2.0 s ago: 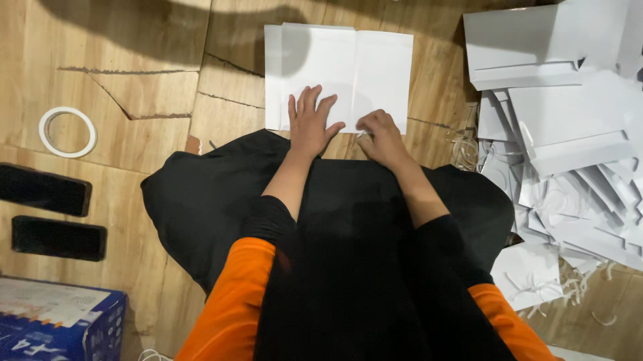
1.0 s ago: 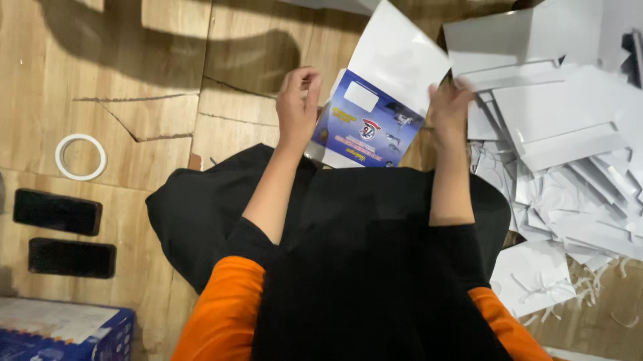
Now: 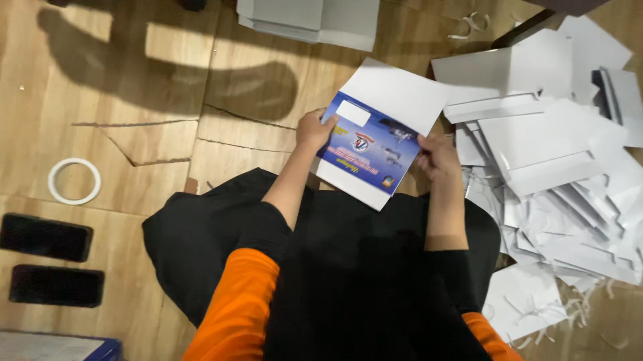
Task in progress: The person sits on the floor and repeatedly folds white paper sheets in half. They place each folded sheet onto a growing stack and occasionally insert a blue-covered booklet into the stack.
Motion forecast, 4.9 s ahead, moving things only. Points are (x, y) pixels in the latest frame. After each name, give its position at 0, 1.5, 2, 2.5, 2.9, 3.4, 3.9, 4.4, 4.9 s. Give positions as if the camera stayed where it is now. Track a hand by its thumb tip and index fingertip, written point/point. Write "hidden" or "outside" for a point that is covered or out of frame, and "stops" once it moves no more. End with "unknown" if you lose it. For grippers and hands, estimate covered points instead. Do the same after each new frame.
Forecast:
white folded paper sheet with blue printed side: (380, 130) (349, 119) (350, 114) (359, 131) (360, 136) (360, 138) (343, 135) stops
left hand: (339, 115)/(331, 112) (309, 153)/(308, 151) (313, 151)/(299, 147) (319, 161)/(311, 129) (320, 164)/(315, 126) (319, 165)/(306, 116) (382, 178)/(378, 148) (386, 182)/(381, 153) (368, 174)/(372, 162)
right hand: (416, 133)/(422, 140) (394, 157)/(405, 149) (382, 147)/(406, 143) (322, 151)/(337, 112) (316, 142)/(333, 119) (322, 115)/(342, 110) (383, 160)/(387, 153) (389, 140)/(403, 139) (376, 154)/(400, 143)

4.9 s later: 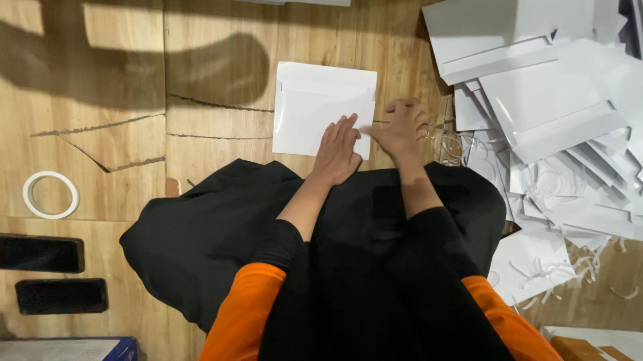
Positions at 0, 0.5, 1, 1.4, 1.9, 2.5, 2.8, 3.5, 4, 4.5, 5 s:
white folded paper sheet with blue printed side: (325, 110) (325, 110) (320, 118) (559, 71) (569, 94) stops
white folded paper sheet with blue printed side: outside outside outside outside outside (334, 48) (342, 92) (342, 80) (322, 117) (322, 123) (323, 125)
left hand: (355, 154)/(358, 140) (355, 152)/(357, 137) (351, 147)/(347, 119) (249, 19)/(253, 6) (254, 5)/(252, 7) (327, 110)/(331, 107) (334, 145)/(334, 140) (290, 127)/(293, 85) (326, 114)/(308, 78) (335, 117)/(308, 78) (334, 116)/(308, 77)
right hand: (362, 131)/(388, 116) (364, 156)/(389, 129) (348, 136)/(363, 131) (498, 117)/(511, 131) (392, 110)/(391, 101) (351, 129)/(353, 110) (346, 146)/(349, 143) (332, 82)/(348, 44) (326, 99)/(324, 84) (358, 85)/(361, 91) (366, 72)/(368, 80)

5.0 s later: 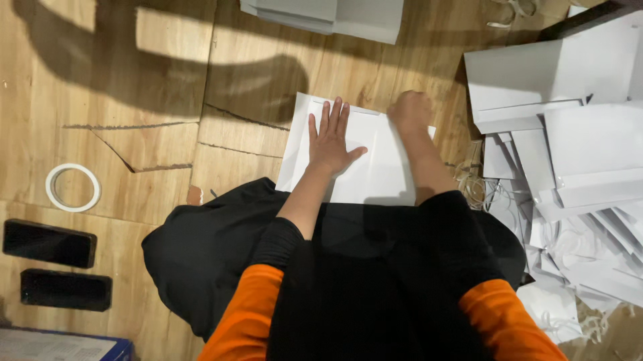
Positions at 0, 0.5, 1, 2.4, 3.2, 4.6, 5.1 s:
white folded paper sheet with blue printed side: (356, 153) (356, 151) (352, 148) (353, 147) (354, 148) (341, 121) (342, 121)
left hand: (366, 145)/(345, 103) (367, 145)/(345, 103) (366, 145)/(345, 103) (366, 145)/(345, 102) (366, 143)/(345, 102) (339, 169)/(327, 134) (339, 168)/(334, 156)
right hand: (399, 102)/(400, 110) (387, 111)/(390, 114) (401, 103)/(402, 111) (393, 110)/(394, 113) (386, 110)/(394, 99) (354, 171)/(352, 172) (350, 171)/(355, 173)

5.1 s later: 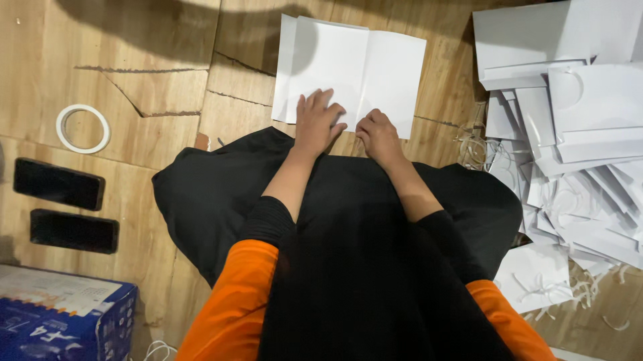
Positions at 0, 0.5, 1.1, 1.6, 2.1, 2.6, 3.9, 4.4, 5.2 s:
white folded paper sheet with blue printed side: (350, 76) (352, 71) (440, 48) (379, 91) (374, 89) (377, 69) (382, 105) stops
left hand: (345, 125)/(341, 113) (352, 105)/(347, 114) (350, 66)/(349, 62) (326, 98)/(331, 94) (317, 108)/(320, 106) (326, 102)/(314, 102) (337, 139)/(338, 91) stops
right hand: (356, 130)/(360, 132) (599, 148)/(641, 160) (486, 95)/(488, 90) (423, 113)/(435, 96) (410, 124)/(412, 122) (401, 123)/(435, 116) (332, 119)/(365, 94) (337, 118)/(351, 99) (340, 112)/(346, 104)

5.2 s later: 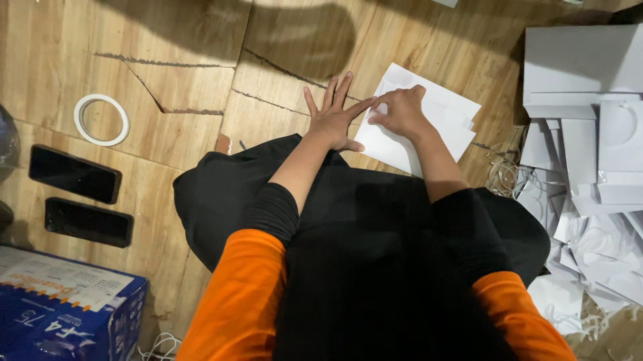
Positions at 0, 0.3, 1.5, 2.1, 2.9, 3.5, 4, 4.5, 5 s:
white folded paper sheet with blue printed side: (417, 120) (416, 122) (414, 121) (383, 106) (378, 101) (377, 106) (377, 104) (368, 104) outside
left hand: (364, 150)/(372, 101) (363, 150)/(372, 101) (362, 152)/(365, 91) (413, 164)/(420, 131) (417, 160)/(422, 129) (418, 162)/(423, 138) (407, 154)/(409, 139) (403, 139)/(400, 108) (380, 14)/outside
right hand: (368, 121)/(375, 113) (369, 123)/(373, 119) (370, 105)/(398, 90) (429, 145)/(434, 133) (415, 152)/(435, 133) (440, 114)/(461, 116) (422, 146)/(446, 127) (404, 140)/(426, 133) (570, 147)/(576, 146)

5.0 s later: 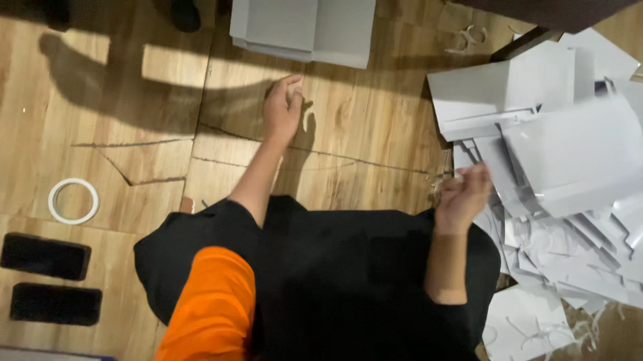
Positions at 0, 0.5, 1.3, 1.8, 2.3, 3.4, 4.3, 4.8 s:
white folded paper sheet with blue printed side: (581, 155) (607, 161) stops
white folded paper sheet: (304, 28) (301, 16) (303, 15) (303, 19) (367, 147) (356, 140) (351, 157) (349, 150)
left hand: (299, 91)/(299, 76) (274, 64)/(269, 67) (256, 35)/(223, 8) (238, 37)/(248, 32) (296, 172)/(292, 149) (350, 147)/(337, 97) (341, 145)/(333, 120) (340, 146)/(333, 120)
right hand: (477, 168)/(482, 167) (390, 164)/(389, 159) (390, 165)/(387, 160) (384, 164)/(380, 161) (346, 188)/(346, 174) (336, 127)/(351, 91) (377, 120)/(379, 126) (391, 113)/(391, 119)

